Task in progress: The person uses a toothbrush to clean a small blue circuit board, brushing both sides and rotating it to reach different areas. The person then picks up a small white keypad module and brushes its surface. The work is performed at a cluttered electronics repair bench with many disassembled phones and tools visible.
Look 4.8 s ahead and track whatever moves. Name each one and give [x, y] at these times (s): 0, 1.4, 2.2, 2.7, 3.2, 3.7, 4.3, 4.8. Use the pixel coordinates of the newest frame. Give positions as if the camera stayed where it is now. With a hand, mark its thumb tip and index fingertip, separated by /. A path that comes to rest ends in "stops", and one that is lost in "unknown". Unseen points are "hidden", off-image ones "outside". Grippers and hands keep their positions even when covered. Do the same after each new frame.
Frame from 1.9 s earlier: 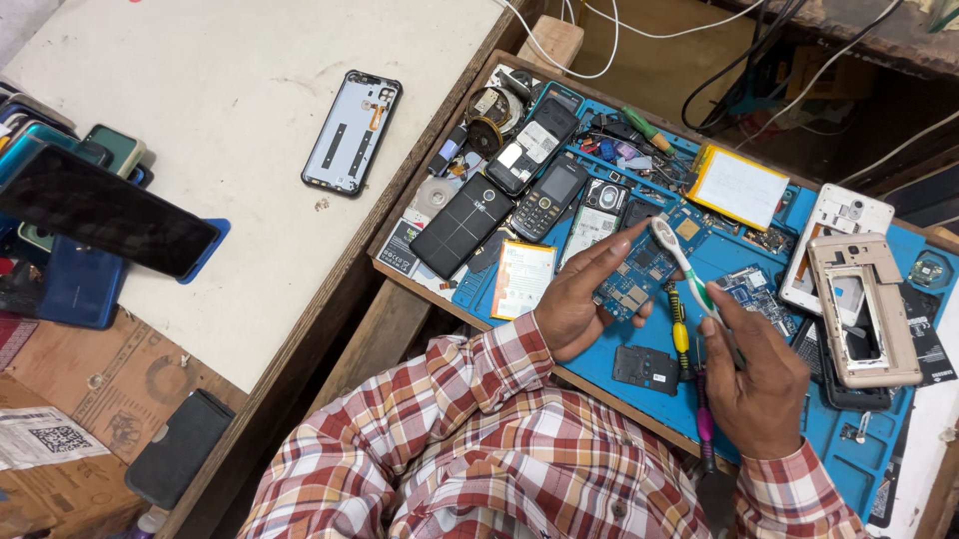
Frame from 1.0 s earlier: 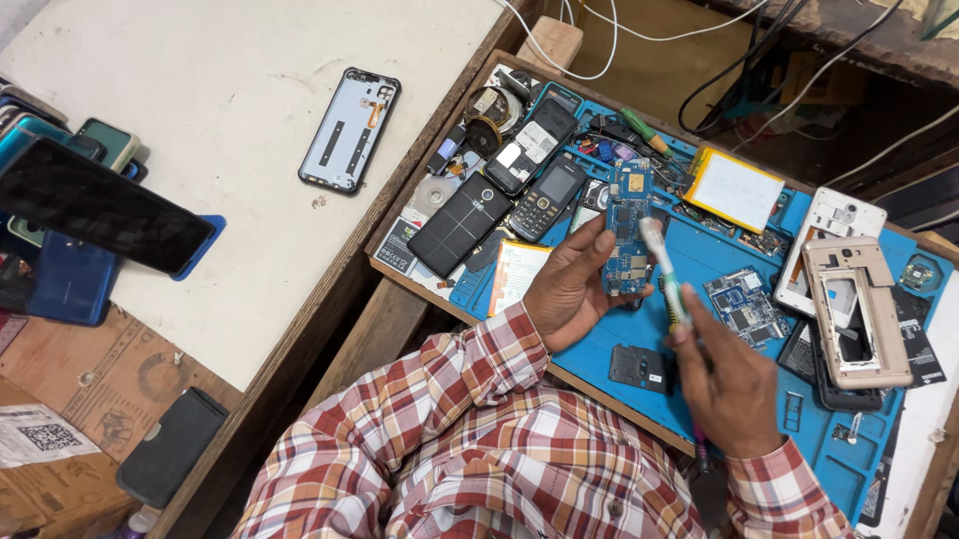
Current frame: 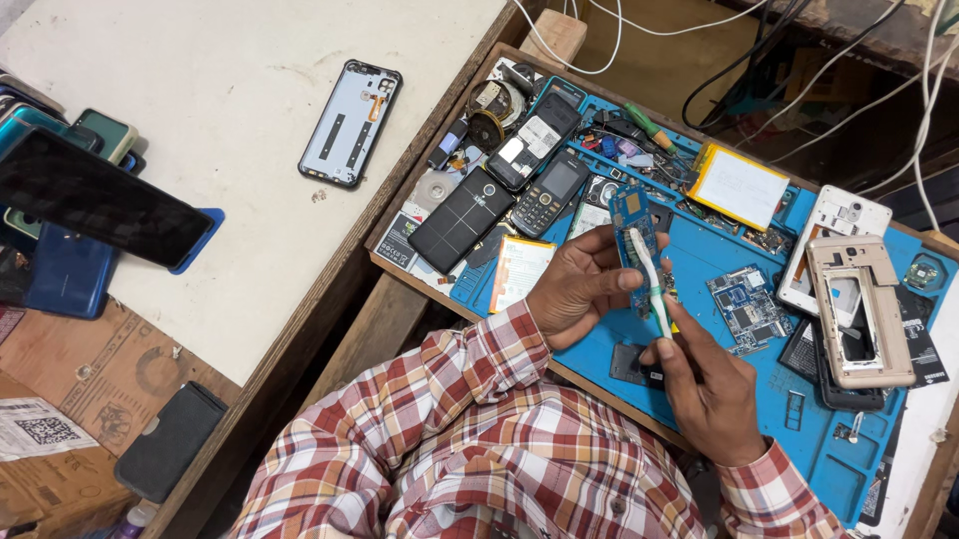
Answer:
blue phone circuit board with screen and white keypad: [637, 249] [626, 250] [647, 271] [647, 272] [666, 308] [622, 237] [608, 225] [619, 235]
green and white toothbrush: [658, 304] [671, 303] [690, 319] [699, 300] [722, 288] [677, 322] [667, 319] [682, 322]
left hand: [634, 278]/[646, 233] [620, 269]/[639, 226] [617, 266]/[661, 254] [623, 275]/[659, 266] [639, 308]/[680, 287] [621, 254]/[635, 212] [612, 242]/[617, 198] [595, 218]/[641, 221]
right hand: [661, 344]/[668, 296] [684, 350]/[691, 307] [705, 344]/[701, 308] [707, 331]/[710, 292] [726, 325]/[733, 283] [693, 359]/[690, 313] [681, 363]/[683, 317] [700, 355]/[692, 312]

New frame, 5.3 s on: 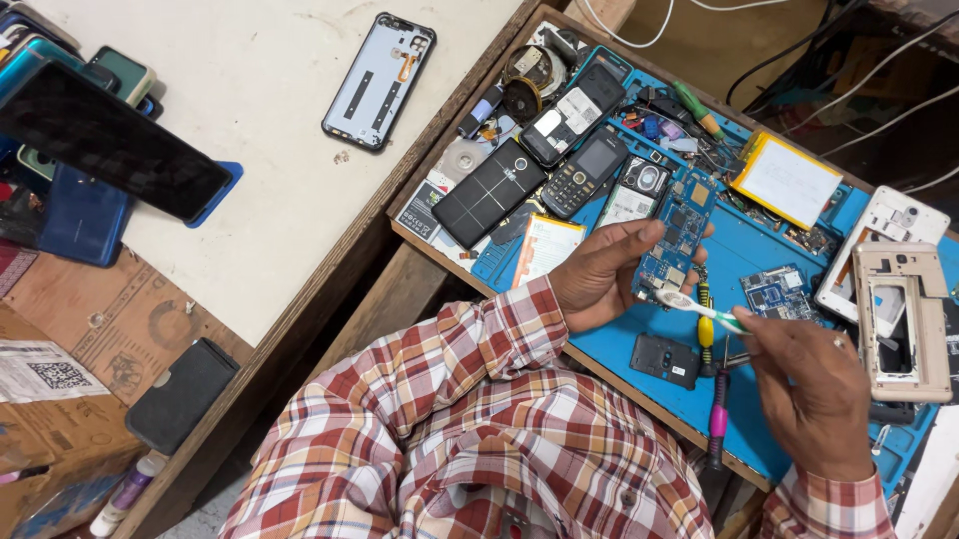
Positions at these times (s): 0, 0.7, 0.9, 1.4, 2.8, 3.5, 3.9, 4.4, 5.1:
green and white toothbrush: [728, 322] [708, 324] [688, 339] [725, 323] [707, 327] [730, 332] [700, 317] [720, 304] [711, 312]
left hand: [652, 226]/[698, 228] [653, 229]/[699, 234] [648, 222]/[696, 227] [645, 221]/[695, 226] [653, 229]/[697, 230] [643, 222]/[693, 226] [653, 239]/[695, 225] [648, 232]/[685, 219] [662, 256]/[688, 223]
right hand: [742, 338]/[737, 304] [727, 344]/[712, 309] [721, 367]/[697, 336] [743, 352]/[736, 321] [724, 357]/[717, 320] [750, 362]/[742, 323] [715, 356]/[712, 311] [722, 344]/[730, 308] [710, 347]/[724, 304]

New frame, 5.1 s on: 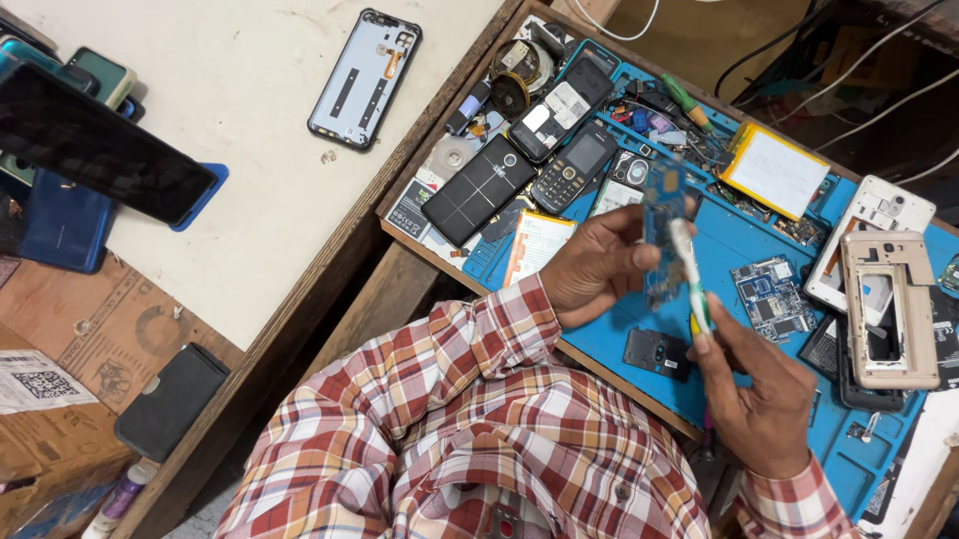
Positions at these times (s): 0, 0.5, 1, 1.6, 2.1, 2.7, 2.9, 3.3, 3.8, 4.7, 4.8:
blue phone circuit board with screen and white keypad: [665, 235] [665, 237] [636, 203] [630, 195] [674, 271] [655, 246] [648, 236] [645, 228] [688, 281] [700, 288] [700, 289]
green and white toothbrush: [698, 304] [690, 294] [690, 303] [687, 300] [732, 278] [699, 284] [700, 289] [755, 285] [778, 230] [793, 236] [792, 237]
left hand: [649, 250]/[675, 215] [659, 272]/[677, 212] [630, 222]/[651, 179] [620, 200]/[644, 175] [661, 272]/[697, 258] [630, 226]/[680, 238] [625, 212]/[680, 223] [621, 207]/[678, 219] [669, 264]/[697, 285] [682, 278]/[694, 304] [684, 278]/[687, 308]
right hand: [698, 339]/[711, 296] [691, 328]/[701, 284] [700, 339]/[708, 293] [688, 334]/[696, 291] [722, 318]/[742, 275] [698, 327]/[717, 284] [706, 333]/[719, 287] [752, 323]/[768, 277] [775, 268]/[749, 256] [785, 270]/[762, 265] [784, 270]/[763, 265]

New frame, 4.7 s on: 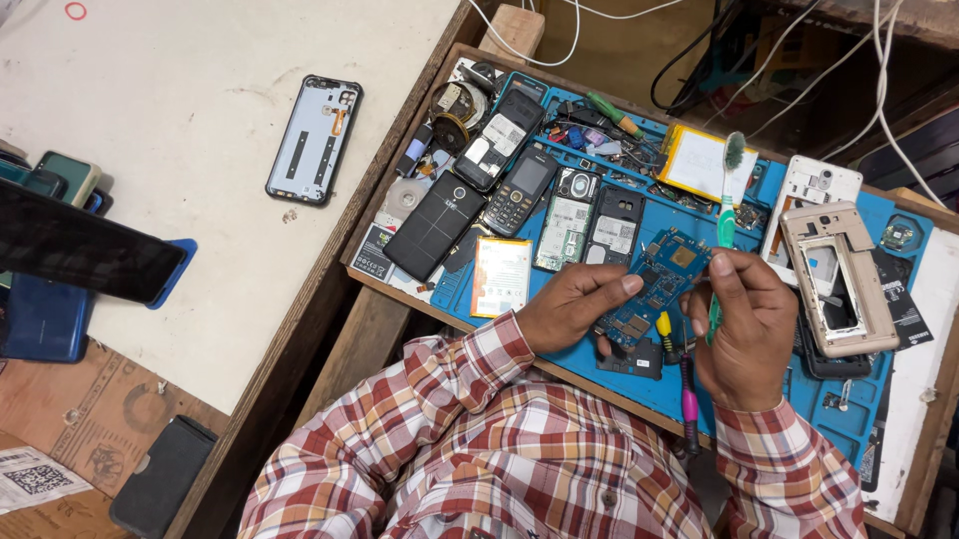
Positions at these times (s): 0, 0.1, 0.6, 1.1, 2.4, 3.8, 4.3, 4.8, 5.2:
blue phone circuit board with screen and white keypad: [652, 289] [652, 290] [656, 299] [660, 305] [654, 294] [628, 285] [627, 286] [628, 287] [644, 272]
green and white toothbrush: [725, 228] [725, 228] [724, 228] [725, 229] [722, 224] [675, 242] [673, 242] [676, 242] [693, 237]
left hand: [633, 281]/[651, 305] [633, 282]/[645, 309] [642, 295]/[634, 327] [650, 309]/[614, 330] [636, 289]/[641, 316] [614, 269]/[627, 258] [615, 270]/[625, 264] [620, 279]/[626, 251] [645, 328]/[643, 233]
right hand: [724, 260]/[704, 259] [723, 261]/[705, 259] [725, 262]/[702, 258] [719, 264]/[706, 266] [702, 271]/[697, 257] [653, 294]/[653, 285] [651, 297]/[652, 285] [654, 295]/[655, 283] [668, 291]/[667, 276]

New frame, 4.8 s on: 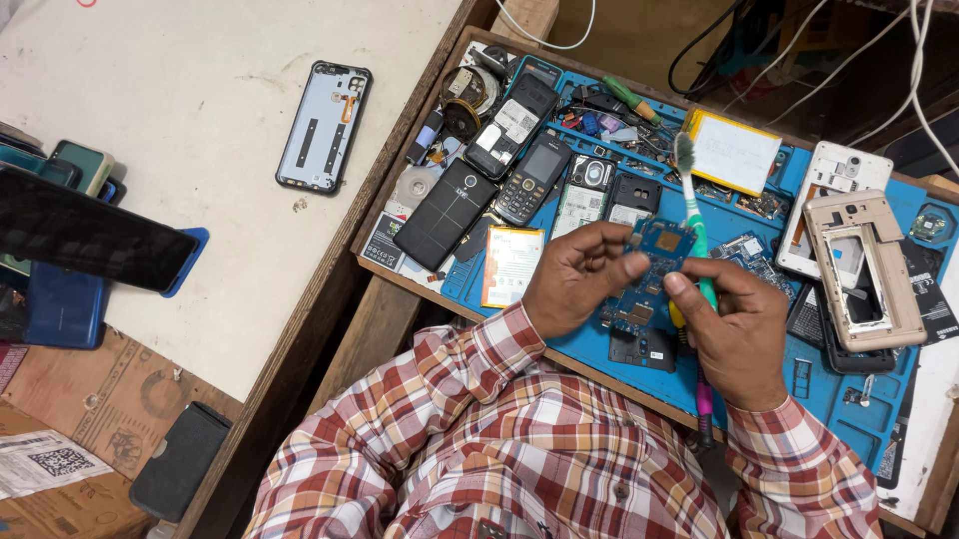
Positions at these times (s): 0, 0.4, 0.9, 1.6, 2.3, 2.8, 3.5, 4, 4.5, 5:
blue phone circuit board with screen and white keypad: [646, 275] [662, 260] [630, 240] [674, 289] [675, 277] [676, 275] [679, 264] [683, 262] [680, 247] [677, 223]
green and white toothbrush: [697, 228] [715, 223] [743, 215] [744, 216] [743, 215] [747, 213] [755, 204] [760, 208] [751, 208] [721, 218]
left hand: [637, 266]/[643, 238] [663, 318]/[661, 219] [594, 224]/[666, 247] [646, 290]/[677, 321] [658, 301]/[669, 310] [663, 330]/[668, 316] [663, 308]/[667, 301] [660, 317]/[667, 301] [659, 309]/[673, 279] [653, 285]/[664, 243]
right hand: [672, 283]/[674, 271] [687, 279]/[687, 263] [709, 266]/[703, 250] [727, 263]/[713, 253] [711, 267]/[713, 253] [710, 266]/[714, 251] [713, 260]/[720, 245] [719, 257]/[727, 245] [722, 254]/[721, 239] [687, 273]/[694, 246]

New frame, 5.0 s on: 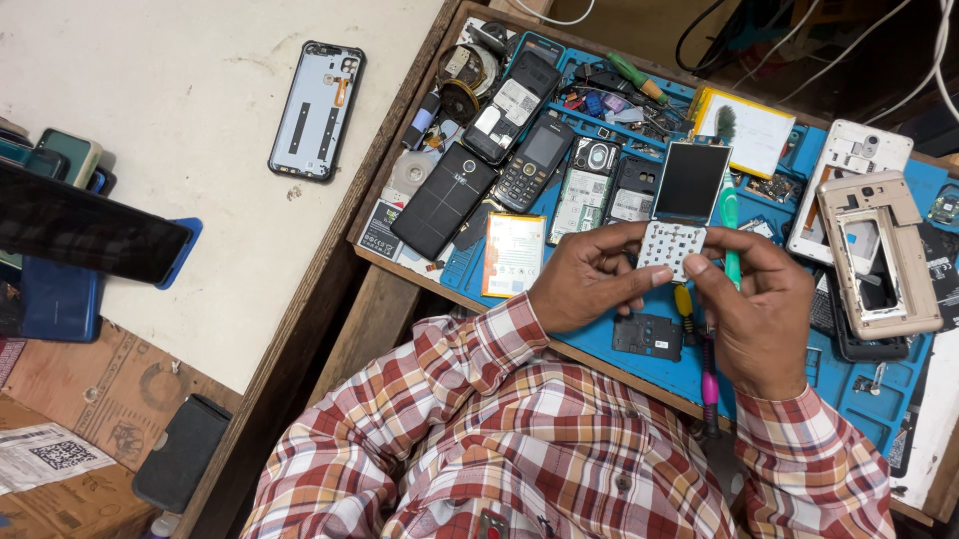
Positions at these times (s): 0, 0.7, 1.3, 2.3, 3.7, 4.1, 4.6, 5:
green and white toothbrush: [730, 207] [734, 211] [728, 212] [724, 214] [723, 216] [722, 215] [703, 236] [700, 236]
left hand: [659, 276]/[670, 232] [653, 268]/[670, 240] [645, 264]/[655, 254] [646, 268]/[650, 261] [647, 269]/[659, 228] [646, 267]/[656, 237] [636, 254]/[651, 223] [634, 255]/[649, 230]
right hand: [694, 264]/[701, 235] [702, 265]/[708, 244] [692, 272]/[700, 253] [689, 271]/[695, 254] [696, 266]/[697, 257] [691, 267]/[695, 257] [677, 272]/[678, 252] [676, 274]/[676, 254]

